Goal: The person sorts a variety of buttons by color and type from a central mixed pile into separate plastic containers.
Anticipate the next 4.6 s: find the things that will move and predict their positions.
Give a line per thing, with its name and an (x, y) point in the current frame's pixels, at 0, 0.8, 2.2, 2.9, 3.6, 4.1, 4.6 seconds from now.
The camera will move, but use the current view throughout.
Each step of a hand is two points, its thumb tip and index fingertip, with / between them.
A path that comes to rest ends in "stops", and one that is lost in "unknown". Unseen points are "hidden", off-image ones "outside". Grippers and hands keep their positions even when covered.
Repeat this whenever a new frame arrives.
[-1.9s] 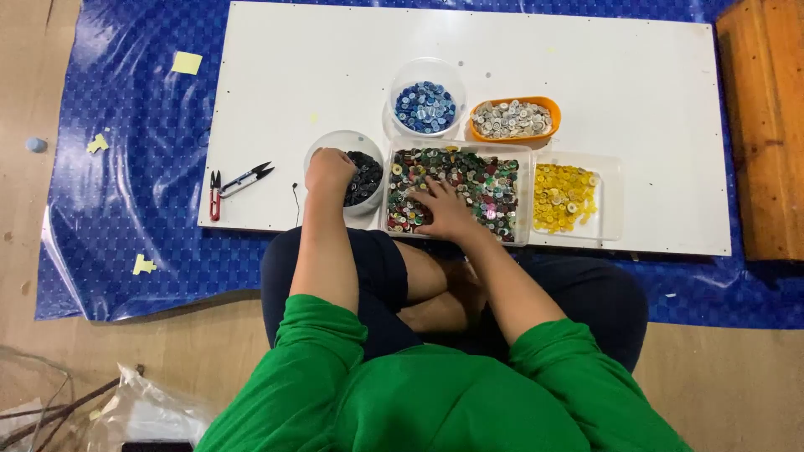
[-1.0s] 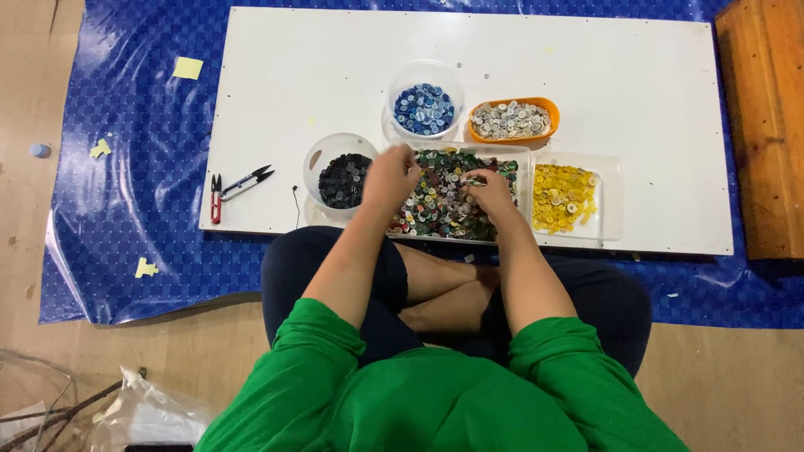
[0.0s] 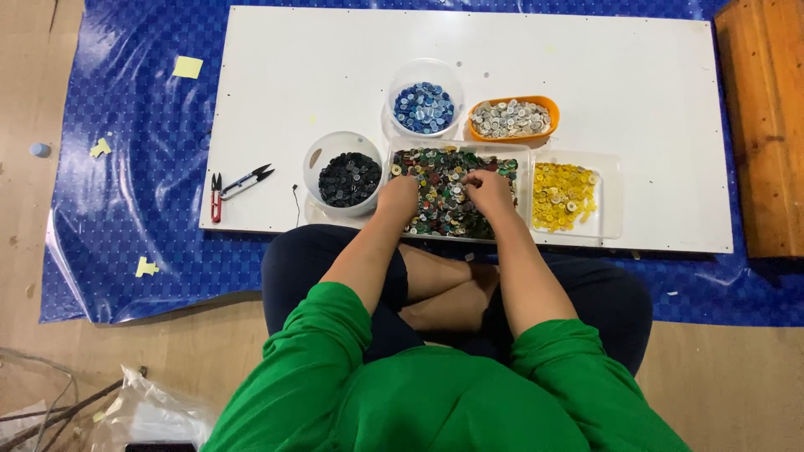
left hand: (408, 199)/(408, 202) (446, 188)/(448, 182) (420, 201)/(412, 197) (443, 186)/(444, 186) (437, 178)/(437, 176) (438, 177)/(440, 176) (433, 165)/(442, 165)
right hand: (470, 185)/(465, 179) (461, 171)/(451, 169) (458, 186)/(457, 182) (481, 169)/(477, 170) (440, 177)/(435, 176) (461, 179)/(455, 178) (473, 163)/(470, 173)

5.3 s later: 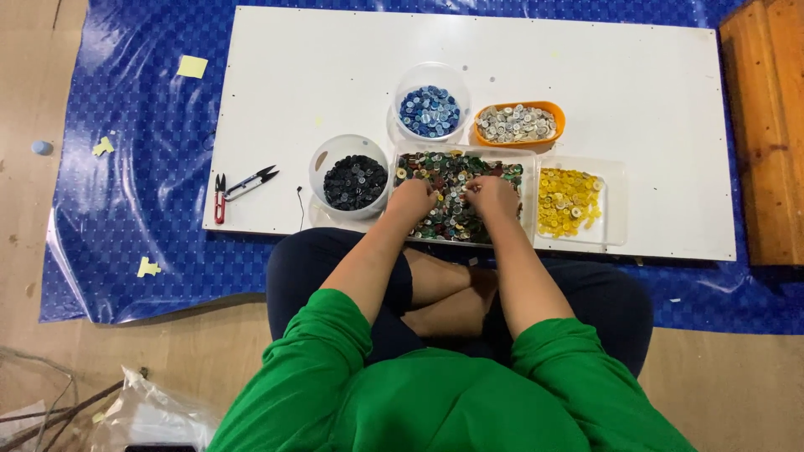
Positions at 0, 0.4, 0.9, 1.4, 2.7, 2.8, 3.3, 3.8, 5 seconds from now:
handful of white buttons: hidden hidden (484, 183) hidden (484, 181) (481, 181) (476, 191) (471, 200) hidden
left hand: (432, 195)/(430, 196) (446, 194)/(447, 191) (439, 188)/(442, 181) (434, 194)/(434, 197) (446, 195)/(448, 193) (448, 197)/(449, 197) (448, 200)/(447, 200) (449, 199)/(448, 199) (447, 191)/(447, 189)
right hand: (469, 192)/(468, 190) (463, 192)/(465, 186) (491, 174)/(482, 171) (454, 195)/(452, 190) (500, 160)/(479, 157) (490, 166)/(476, 157) (471, 195)/(464, 182) (474, 199)/(466, 178) (468, 181)/(467, 178)

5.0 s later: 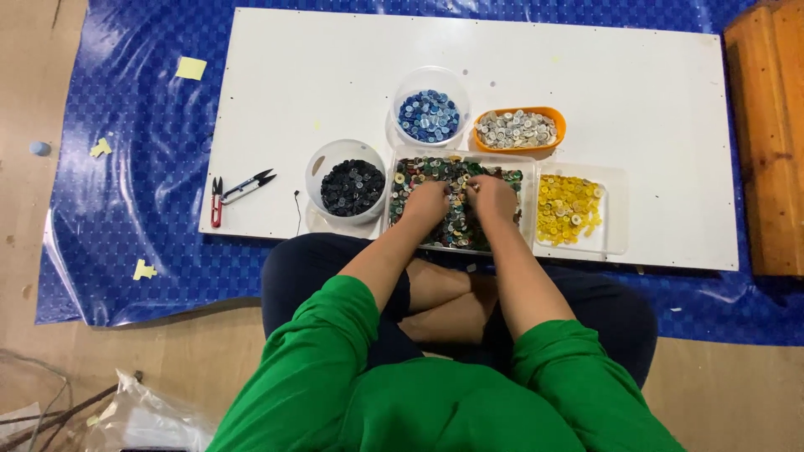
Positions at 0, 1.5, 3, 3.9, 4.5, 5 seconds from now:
left hand: (447, 197)/(447, 195) (439, 199)/(441, 194) (433, 175)/(439, 186) (438, 206)/(439, 195) (432, 200)/(431, 203) (435, 193)/(436, 194)
right hand: (469, 188)/(468, 184) (451, 196)/(452, 196) (481, 177)/(446, 165) (459, 198)/(464, 190) (458, 191)/(458, 188) (470, 171)/(465, 168)

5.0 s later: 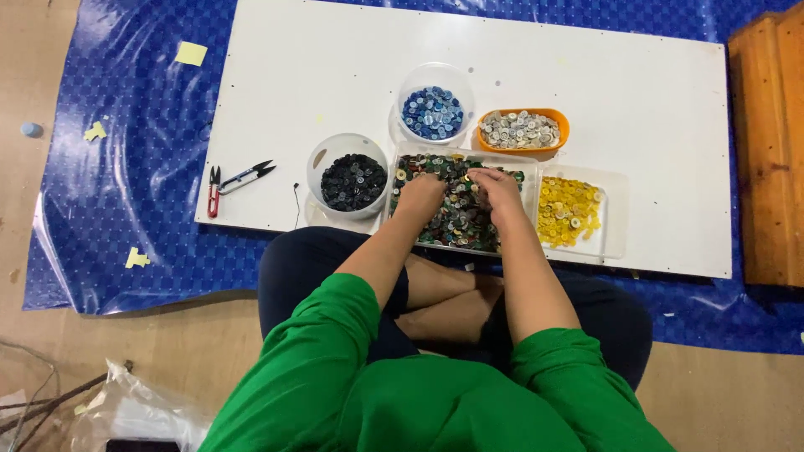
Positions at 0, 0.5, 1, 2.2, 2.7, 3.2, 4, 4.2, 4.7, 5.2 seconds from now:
left hand: (437, 192)/(438, 193) (429, 191)/(428, 198) (424, 191)/(424, 193) (423, 164)/(439, 176) (427, 202)/(425, 208) (415, 204)/(413, 210) (411, 201)/(412, 209) (414, 203)/(414, 209) (418, 211)/(416, 218) (419, 210)/(415, 215)
right hand: (473, 171)/(469, 168) (480, 170)/(474, 169) (482, 170)/(477, 171) (503, 171)/(484, 165) (478, 171)/(477, 172) (466, 198)/(467, 197) (432, 214)/(430, 211) (434, 213)/(431, 207) (432, 217)/(430, 214) (437, 208)/(438, 207)

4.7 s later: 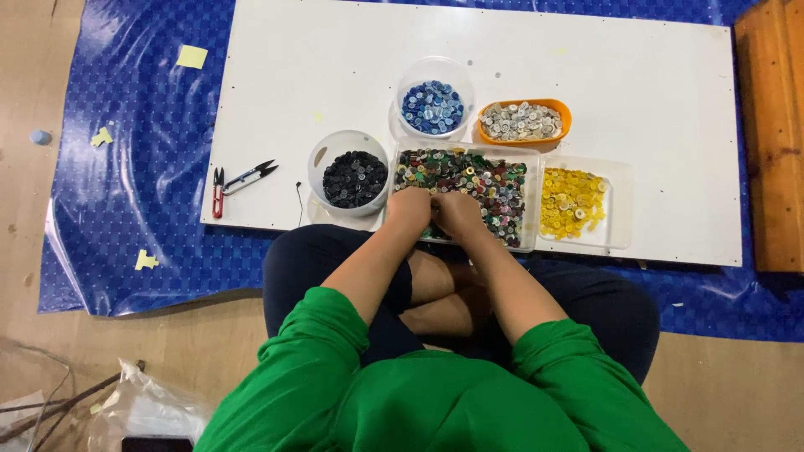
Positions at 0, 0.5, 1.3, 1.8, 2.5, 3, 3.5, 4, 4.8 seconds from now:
left hand: (419, 207)/(418, 214) (420, 206)/(417, 211) (440, 188)/(437, 195) (440, 175)/(459, 185) (442, 173)/(455, 184) (433, 205)/(429, 205) (433, 206)/(427, 213) (425, 198)/(424, 205) (425, 197)/(427, 199)
right hand: (433, 212)/(431, 209) (438, 203)/(439, 202) (453, 188)/(455, 187) (467, 179)/(468, 180) (466, 183)/(460, 181) (406, 172)/(405, 162) (452, 200)/(455, 192) (464, 198)/(458, 197) (455, 191)/(453, 189)

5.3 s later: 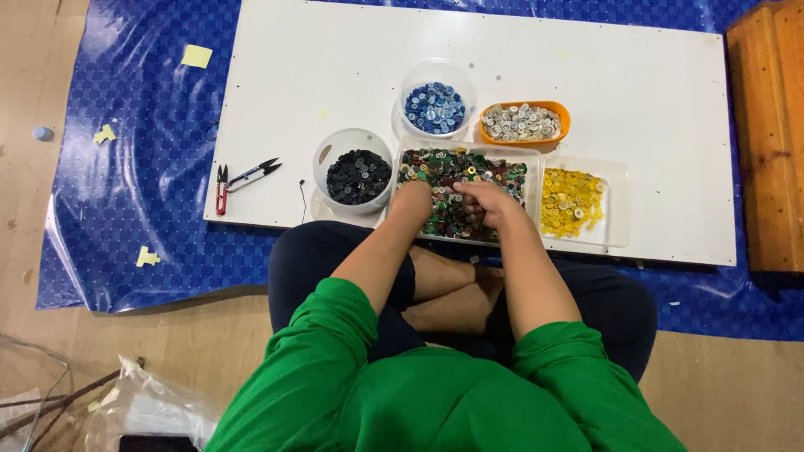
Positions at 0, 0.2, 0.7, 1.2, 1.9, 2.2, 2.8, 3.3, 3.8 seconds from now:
left hand: (422, 202)/(423, 205) (425, 204)/(426, 205) (420, 200)/(420, 203) (427, 202)/(425, 209) (431, 160)/(445, 171) (431, 180)/(431, 187) (442, 193)/(440, 194) (438, 193)/(439, 196) (444, 196)/(441, 194)
right hand: (452, 183)/(464, 190) (446, 183)/(447, 187) (443, 187)/(439, 184) (465, 183)/(462, 184) (479, 163)/(455, 171) (463, 187)/(462, 187) (466, 189)/(468, 180) (461, 191)/(458, 193) (462, 189)/(462, 188)

